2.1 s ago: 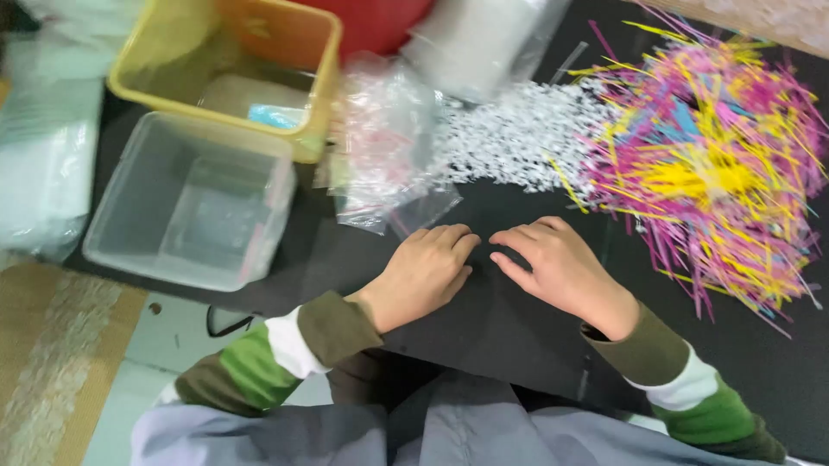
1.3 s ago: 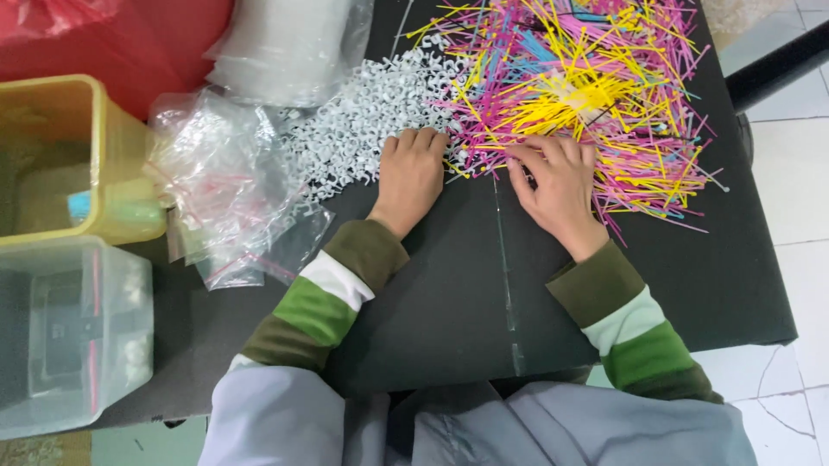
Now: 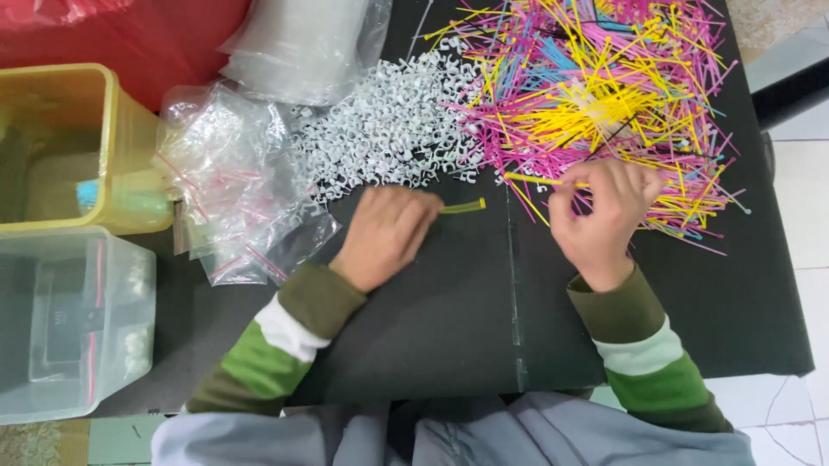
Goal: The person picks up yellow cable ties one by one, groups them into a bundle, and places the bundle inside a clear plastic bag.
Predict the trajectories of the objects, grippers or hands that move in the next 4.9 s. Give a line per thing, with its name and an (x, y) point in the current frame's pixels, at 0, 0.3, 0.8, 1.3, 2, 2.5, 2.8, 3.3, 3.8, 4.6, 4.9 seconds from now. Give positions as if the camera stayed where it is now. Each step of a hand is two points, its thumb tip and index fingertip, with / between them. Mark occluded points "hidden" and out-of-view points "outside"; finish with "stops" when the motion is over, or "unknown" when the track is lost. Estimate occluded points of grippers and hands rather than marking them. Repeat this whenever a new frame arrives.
bundle of yellow cable ties: (456, 207) (428, 252) (431, 258) (442, 257) (442, 257) (442, 257) (442, 257) (442, 257) (455, 256) (450, 258) (442, 256)
left hand: (433, 212)/(435, 205) (415, 260)/(404, 253) (421, 261)/(416, 249) (503, 132)/(508, 136) (536, 116)/(527, 117) (540, 154)/(550, 126) (503, 148)/(515, 128) (437, 143)/(465, 139) (449, 269)/(438, 269) (449, 265)/(442, 248) (497, 205)/(494, 184)
right hand: (571, 180)/(566, 184) (467, 239)/(460, 240) (452, 256)/(449, 245) (535, 210)/(538, 204) (621, 158)/(621, 158) (551, 176)/(552, 175) (557, 163)/(561, 159) (575, 176)/(573, 177) (465, 245)/(461, 245) (508, 226)/(506, 220) (560, 172)/(561, 164)

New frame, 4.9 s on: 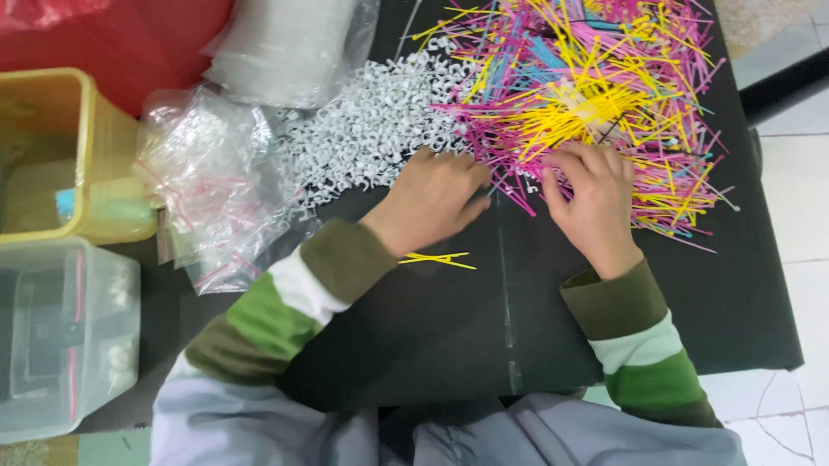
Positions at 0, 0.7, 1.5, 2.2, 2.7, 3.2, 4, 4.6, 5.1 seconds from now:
left hand: (484, 206)/(481, 184) (526, 144)/(530, 127) (519, 89)/(522, 98) (496, 128)/(513, 83) (451, 218)/(458, 214) (408, 267)/(407, 247) (489, 203)/(488, 187) (512, 147)/(507, 157) (449, 207)/(450, 208)
right hand: (547, 171)/(548, 163) (562, 135)/(561, 132) (563, 132)/(571, 118) (575, 138)/(573, 132) (503, 215)/(501, 219) (442, 251)/(438, 250) (541, 169)/(536, 162) (549, 156)/(547, 154) (520, 223)/(523, 223)

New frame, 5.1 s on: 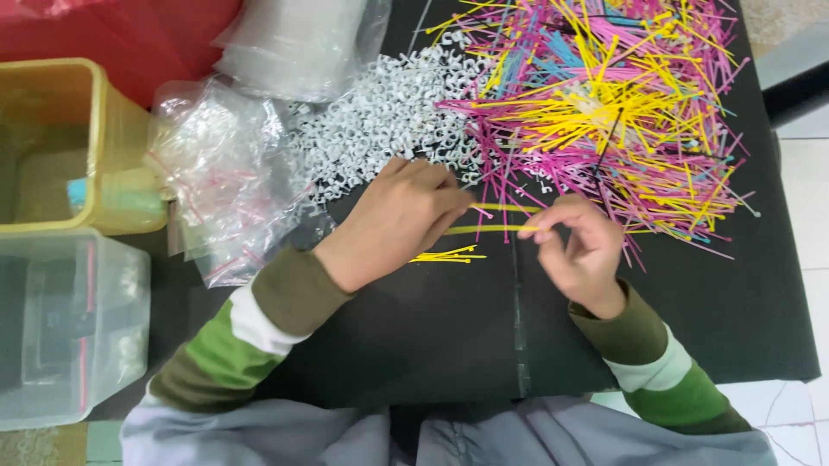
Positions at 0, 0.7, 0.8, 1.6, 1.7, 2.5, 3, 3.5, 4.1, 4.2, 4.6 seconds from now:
bundle of yellow cable ties: (443, 256) (428, 253) (432, 254) (437, 255) (437, 255) (437, 255) (420, 254) (422, 255) (442, 253) stops
left hand: (461, 209)/(462, 210) (414, 266)/(412, 249) (417, 269)/(415, 248) (538, 133)/(537, 134) (533, 131)/(527, 136) (446, 176)/(446, 184) (393, 260)/(397, 249) (410, 270)/(411, 247) (517, 125)/(514, 121) (513, 117)/(511, 121) (518, 115)/(521, 115)
right hand: (534, 228)/(537, 227) (452, 258)/(446, 243) (455, 258)/(456, 226) (564, 150)/(559, 139) (562, 146)/(557, 138) (559, 146)/(557, 142) (450, 253)/(444, 254) (438, 264)/(431, 244) (566, 171)/(559, 163) (566, 169)/(560, 163) (576, 160)/(572, 156)

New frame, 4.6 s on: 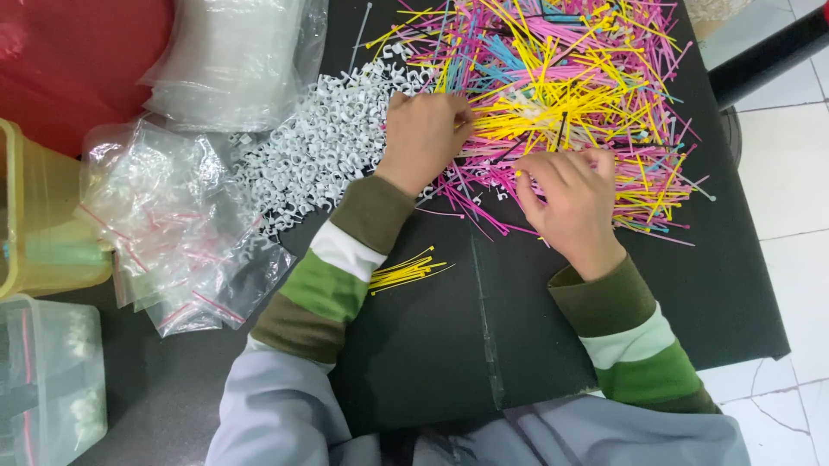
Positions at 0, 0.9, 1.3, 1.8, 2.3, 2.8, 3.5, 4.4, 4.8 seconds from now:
left hand: (463, 126)/(466, 126) (372, 279)/(372, 269) (385, 294)/(381, 272) (448, 151)/(451, 147) (439, 99)/(449, 119) (432, 196)/(434, 199) (394, 291)/(384, 267) (486, 129)/(492, 131) (493, 139)/(500, 126)
right hand: (521, 168)/(516, 165) (419, 278)/(407, 270) (410, 283)/(403, 268) (520, 166)/(511, 160) (519, 159)/(518, 155) (503, 221)/(502, 220) (412, 288)/(399, 261) (525, 143)/(522, 132) (530, 135)/(529, 138)

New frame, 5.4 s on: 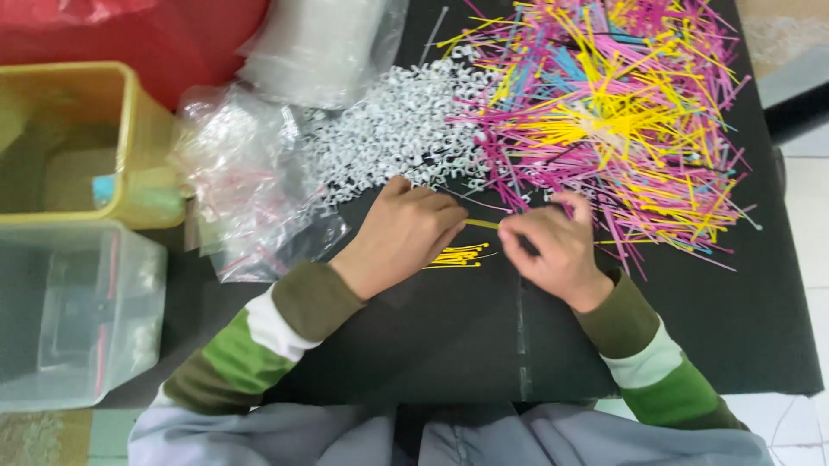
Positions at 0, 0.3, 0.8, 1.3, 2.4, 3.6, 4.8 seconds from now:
clear plastic bag: hidden hidden hidden hidden (335, 65) (435, 230) (423, 231)
left hand: (458, 221)/(457, 222) (416, 264)/(420, 253) (420, 271)/(417, 251) (342, 155)/(334, 129) (345, 103)/(342, 91) (455, 275)/(428, 258) (435, 274)/(430, 260)
right hand: (505, 229)/(503, 226) (461, 257)/(457, 249) (451, 265)/(445, 250) (379, 175)/(379, 159) (369, 79)/(351, 51) (465, 246)/(453, 234) (470, 241)/(458, 245)

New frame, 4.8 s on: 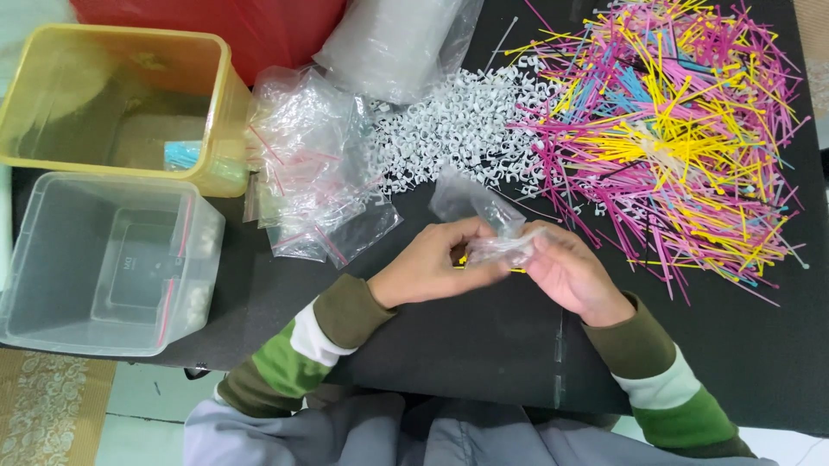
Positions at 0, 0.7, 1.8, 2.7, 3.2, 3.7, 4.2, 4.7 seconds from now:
bundle of yellow cable ties: (492, 265) (492, 265) (492, 265) (487, 261) (474, 251) (485, 242) (494, 245) (494, 245)
clear plastic bag: (490, 227) (496, 226) (494, 234) (434, 235) (421, 210) (406, 193) (425, 209) (437, 235)
small bunch of yellow cable ties: hidden hidden hidden hidden hidden (501, 234) (535, 208) (518, 226)
left hand: (504, 267)/(496, 254) (492, 251)/(488, 237) (466, 212)/(462, 218) (444, 200)/(467, 202) (426, 157)/(433, 184) (403, 148)/(412, 173) (434, 150)/(449, 178) (449, 206)/(482, 198)
right hand: (533, 242)/(520, 244) (535, 227)/(520, 215) (528, 241)/(526, 229) (508, 253)/(502, 241) (496, 257)/(496, 253) (517, 244)/(513, 236) (558, 221)/(554, 213) (538, 228)/(533, 221)

